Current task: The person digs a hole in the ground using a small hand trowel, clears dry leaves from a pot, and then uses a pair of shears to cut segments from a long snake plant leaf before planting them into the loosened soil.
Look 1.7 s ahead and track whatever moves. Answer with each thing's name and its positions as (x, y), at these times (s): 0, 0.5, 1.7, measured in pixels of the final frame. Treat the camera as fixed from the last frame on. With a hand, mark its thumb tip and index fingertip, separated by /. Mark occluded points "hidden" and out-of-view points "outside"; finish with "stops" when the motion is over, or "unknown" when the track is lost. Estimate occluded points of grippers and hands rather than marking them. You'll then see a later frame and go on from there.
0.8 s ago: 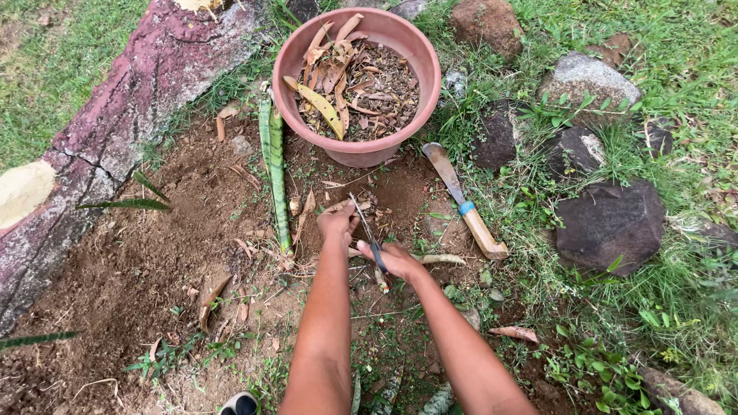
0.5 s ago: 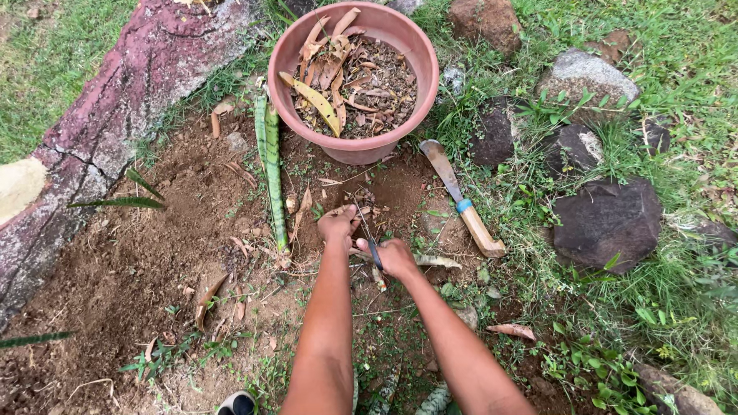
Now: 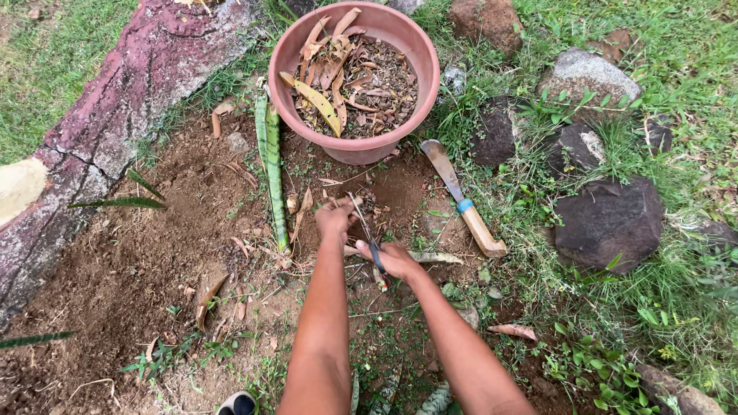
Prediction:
small brown plant piece: (346, 202) (343, 200) (323, 205)
left hand: (350, 205)/(349, 201) (349, 202)/(346, 198) (331, 204)/(329, 200)
right hand: (360, 245)/(375, 262) (364, 244)/(389, 262) (349, 245)/(377, 262)

